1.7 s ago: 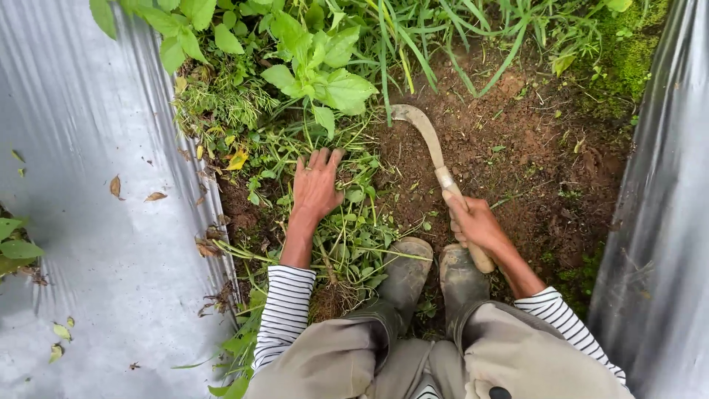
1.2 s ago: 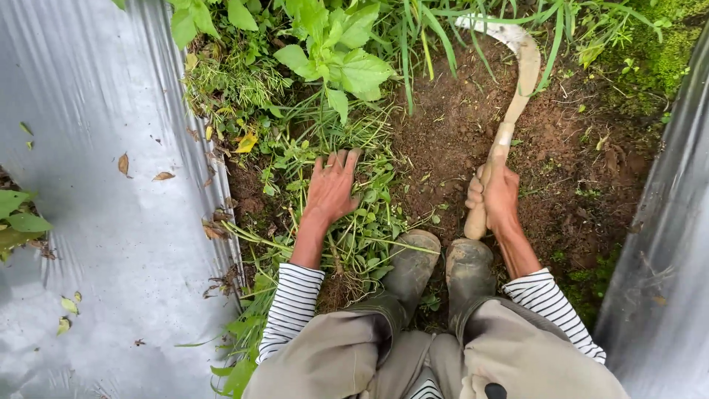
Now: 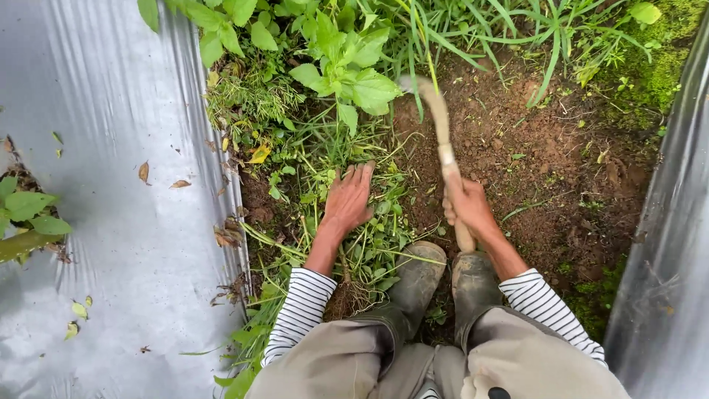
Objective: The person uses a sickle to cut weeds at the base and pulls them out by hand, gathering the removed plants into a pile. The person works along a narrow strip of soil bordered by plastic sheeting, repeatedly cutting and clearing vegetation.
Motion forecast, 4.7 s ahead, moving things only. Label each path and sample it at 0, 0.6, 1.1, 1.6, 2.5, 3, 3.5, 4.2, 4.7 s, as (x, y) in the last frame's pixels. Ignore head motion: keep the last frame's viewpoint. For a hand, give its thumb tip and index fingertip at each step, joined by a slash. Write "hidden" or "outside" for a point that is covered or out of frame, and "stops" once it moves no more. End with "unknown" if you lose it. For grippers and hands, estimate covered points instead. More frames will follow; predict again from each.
sickle with wooden handle: (445, 153) (435, 157) (413, 154) (440, 135) (442, 181) (412, 148) (377, 157) (355, 105) (379, 155)
pile of cut leafy weeds: (357, 227) (360, 229) (344, 231) (344, 231) (345, 236) (338, 259) (329, 253) (328, 242) (333, 249)
clump of fine-leaved weeds: (250, 100) (250, 100) (250, 100) (250, 100) (250, 100) (250, 100) (250, 100) (251, 88) (295, 167)
left hand: (371, 212)/(371, 163) (368, 211)/(370, 165) (360, 212)/(366, 167) (358, 210)/(367, 163) (352, 216)/(342, 171) (332, 241)/(322, 241) (341, 233)/(313, 198) (266, 106)/(263, 115) (327, 189)/(329, 191)
right hand: (449, 179)/(445, 201) (441, 177)/(440, 197) (423, 170)/(421, 190) (434, 157)/(432, 181) (445, 203)/(452, 225) (410, 178)/(412, 197) (383, 181)/(388, 199) (360, 141)/(370, 143) (388, 186)/(398, 191)

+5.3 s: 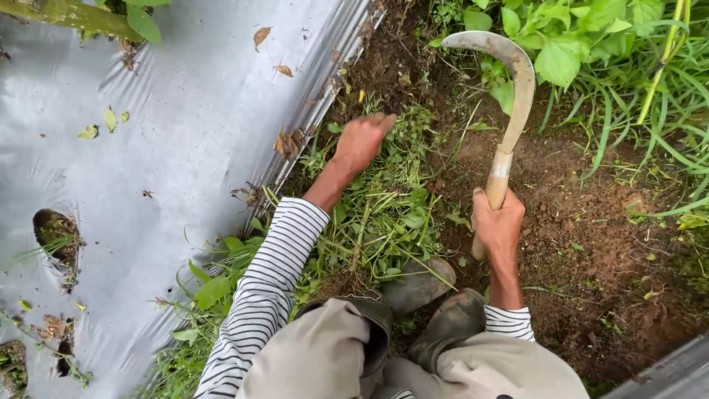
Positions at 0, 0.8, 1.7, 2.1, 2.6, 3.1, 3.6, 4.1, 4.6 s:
sickle with wooden handle: (503, 158) (450, 175) (500, 180) (492, 180) (491, 199) (482, 232) (658, 333) outside outside
pile of cut leafy weeds: (374, 211) (375, 219) (377, 223) (376, 226) (376, 228) (401, 223) (356, 171) stops
clump of fine-leaved weeds: (408, 135) (392, 148) (424, 142) (418, 151) (416, 146) (426, 132) (431, 147) (414, 139) (414, 139)
left hand: (380, 130)/(390, 126) (366, 177)/(377, 174) (403, 151)/(406, 136) (370, 148)/(381, 128) (372, 192)/(380, 180) (440, 208)/(442, 147) (434, 203)/(447, 180) (706, 273)/(699, 250) outside
right hand: (480, 194)/(479, 201) (446, 211)/(448, 218) (479, 215)/(481, 223) (473, 214)/(475, 221) (478, 231)/(479, 236) (476, 263)/(476, 269) (621, 336)/(612, 341) (673, 377)/(666, 387) outside

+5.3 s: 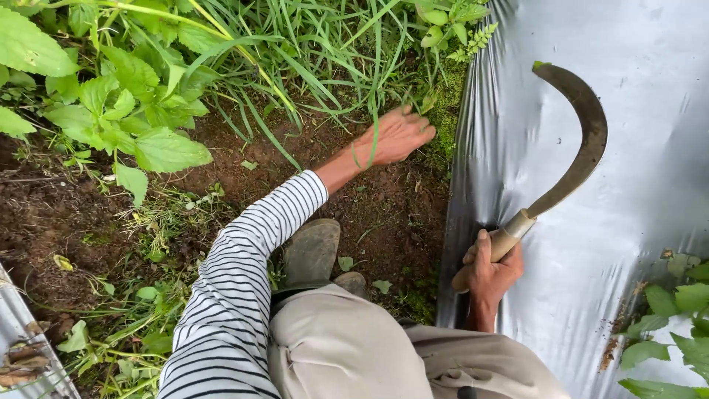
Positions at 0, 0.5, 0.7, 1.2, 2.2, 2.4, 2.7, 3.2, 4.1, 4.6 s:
sickle with wooden handle: (525, 217) (520, 217) (522, 219) (510, 222) (444, 209) (432, 228) (420, 231) (436, 215) (417, 182) (383, 171)
small bunch of pale-stemmed weeds: (421, 105) (378, 91) (373, 102) (371, 115) (369, 169) (374, 161) (375, 155) (377, 120) (331, 103) (338, 142)
left hand: (417, 129)/(423, 126) (384, 92)/(383, 77) (374, 96)/(377, 86) (360, 112)/(362, 102) (357, 166)/(362, 160) (356, 160)/(363, 155) (354, 162)/(364, 150) (369, 109)/(384, 85) (320, 115)/(323, 117) (332, 144)/(327, 140)
right hand: (484, 231)/(487, 240) (479, 231)/(483, 240) (480, 231)/(482, 242) (469, 228)/(470, 241) (410, 225)/(407, 234) (407, 243)/(404, 251) (399, 247)/(399, 254) (411, 234)/(410, 239) (386, 206)/(385, 211) (368, 198)/(366, 203)

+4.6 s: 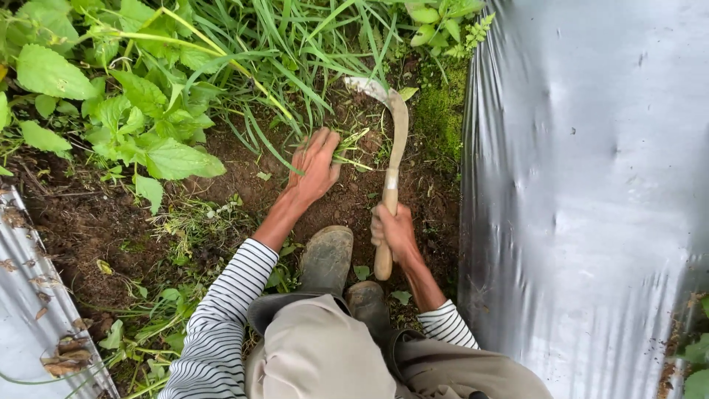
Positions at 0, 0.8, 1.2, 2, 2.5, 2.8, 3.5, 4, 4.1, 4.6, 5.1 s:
sickle with wooden handle: (392, 177) (375, 210) (413, 209) (441, 200) (485, 193) (488, 174) (480, 109) (506, 101) (494, 103) (506, 117) (507, 120)
small bunch of pale-stemmed weeds: (346, 150) (336, 124) (359, 139) (385, 167) (444, 100) (445, 106) (431, 76) (478, 34) (476, 28) (427, 119) (473, 25)
left hand: (341, 152)/(336, 149) (331, 138)/(311, 105) (337, 144)/(344, 133) (357, 164)/(367, 152) (432, 65)/(445, 57) (441, 67)/(459, 51) (421, 47)/(415, 31) outside outside (424, 68)/(416, 68) outside
right hand: (377, 204)/(376, 210) (366, 240)/(369, 247) (393, 226)/(394, 233) (412, 219)/(410, 229) (439, 205)/(436, 214) (441, 186)/(441, 199) (439, 139)/(443, 153) (454, 124)/(454, 137) (447, 125)/(448, 140) (457, 136)/(457, 152) (458, 139)/(457, 157)

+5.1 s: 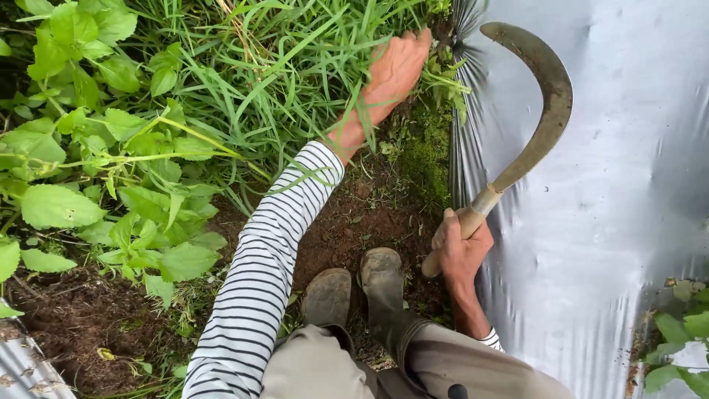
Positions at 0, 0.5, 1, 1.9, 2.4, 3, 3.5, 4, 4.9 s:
sickle with wooden handle: (490, 195) (494, 196) (444, 191) (436, 216) (455, 207) (461, 209) (456, 223) (461, 227) (488, 230)
small bunch of pale-stemmed weeds: (443, 83) (420, 161) (409, 159) (385, 203) (365, 264) (375, 259) (391, 215) (393, 195) (396, 224)
left hand: (423, 50)/(420, 42) (397, 113)/(405, 94) (376, 116)/(379, 110) (350, 136)/(350, 134) (343, 208)/(349, 194) (355, 194)/(372, 185) (377, 151)/(386, 141) (372, 143)/(372, 134) (399, 165)/(399, 173)
right hand: (449, 211)/(449, 226) (453, 212)/(450, 221) (421, 213)/(422, 225) (422, 244)/(424, 252) (429, 237)/(429, 247) (431, 238)/(430, 247) (430, 250)/(429, 262) (433, 250)/(432, 261) (450, 247)/(454, 260)

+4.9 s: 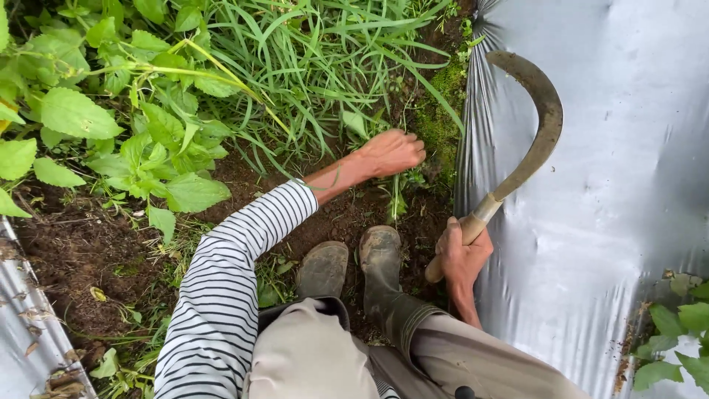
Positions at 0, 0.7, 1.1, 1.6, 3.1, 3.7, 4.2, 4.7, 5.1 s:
sickle with wooden handle: (491, 203) (428, 170) (406, 129) (406, 110) (406, 118) (391, 120) (364, 131) (393, 86) (381, 85)
small bunch of pale-stemmed weeds: (401, 183) (369, 137) (356, 135) stops
left hand: (407, 144)/(406, 152) (320, 87)/(321, 80) (321, 74)/(329, 60) (307, 75)/(310, 67) (286, 104)/(282, 90) (292, 113)/(282, 96) (302, 103)/(289, 92) (262, 119)/(274, 97) (267, 123)/(275, 103)
right hand: (452, 219)/(455, 232) (423, 197)/(408, 200) (402, 156)/(390, 171) (395, 138)/(384, 153) (392, 149)/(384, 163) (380, 146)/(373, 164) (363, 148)/(358, 168) (378, 113)/(368, 127) (371, 110)/(363, 123)

